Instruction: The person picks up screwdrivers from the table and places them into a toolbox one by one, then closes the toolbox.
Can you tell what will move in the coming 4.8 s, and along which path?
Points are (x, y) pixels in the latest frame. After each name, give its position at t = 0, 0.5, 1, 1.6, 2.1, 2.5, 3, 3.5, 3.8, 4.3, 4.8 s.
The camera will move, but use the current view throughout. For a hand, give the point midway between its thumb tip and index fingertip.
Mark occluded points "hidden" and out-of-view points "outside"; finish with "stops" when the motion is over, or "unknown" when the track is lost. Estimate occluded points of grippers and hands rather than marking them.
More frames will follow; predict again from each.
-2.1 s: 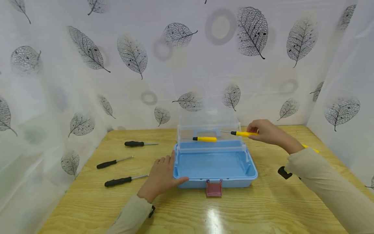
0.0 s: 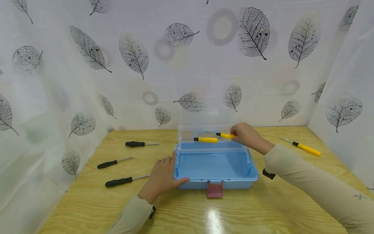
right hand: (232, 139) (231, 137) (231, 136) (231, 137) (231, 139) (234, 139) (237, 136) (247, 132) (259, 129) (282, 127) (297, 127)

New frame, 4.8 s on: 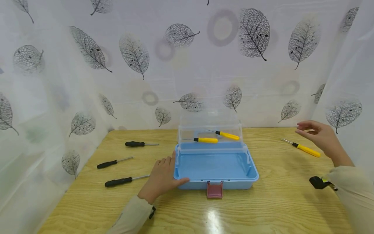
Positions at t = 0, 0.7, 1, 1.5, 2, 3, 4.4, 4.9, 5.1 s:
right hand: (296, 128) (303, 133) (305, 135) (305, 136) (306, 138) (306, 143) (309, 149) unknown

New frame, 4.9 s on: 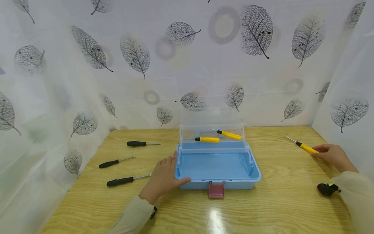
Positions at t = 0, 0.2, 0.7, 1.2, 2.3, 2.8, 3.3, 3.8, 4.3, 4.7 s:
yellow-handled screwdriver: (305, 147) (305, 147) (305, 147) (305, 148) (302, 138) (295, 133) (289, 130) (282, 128) (274, 127) (265, 128)

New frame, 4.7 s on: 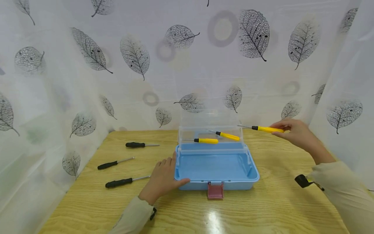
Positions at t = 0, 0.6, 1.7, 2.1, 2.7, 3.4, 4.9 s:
yellow-handled screwdriver: (262, 129) (250, 132) (233, 136) (229, 136) (225, 136) (223, 136) (221, 139)
right hand: (272, 131) (259, 134) (242, 138) (238, 138) (232, 138) (230, 138) (230, 143)

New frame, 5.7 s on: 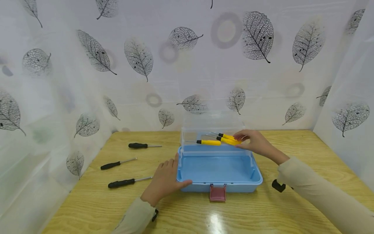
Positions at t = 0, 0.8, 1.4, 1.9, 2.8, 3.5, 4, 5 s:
left hand: (185, 168) (185, 168) (185, 168) (185, 168) (185, 168) (185, 168) (179, 166) (168, 163)
right hand: (235, 142) (248, 143) (252, 156) (251, 163) (249, 166) (249, 168) stops

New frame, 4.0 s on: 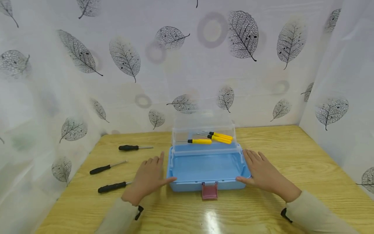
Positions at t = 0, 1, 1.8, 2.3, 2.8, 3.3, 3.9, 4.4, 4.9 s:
left hand: (170, 166) (159, 164) (142, 159) (132, 155) (118, 153) (107, 158) (103, 164) (100, 166) (101, 168)

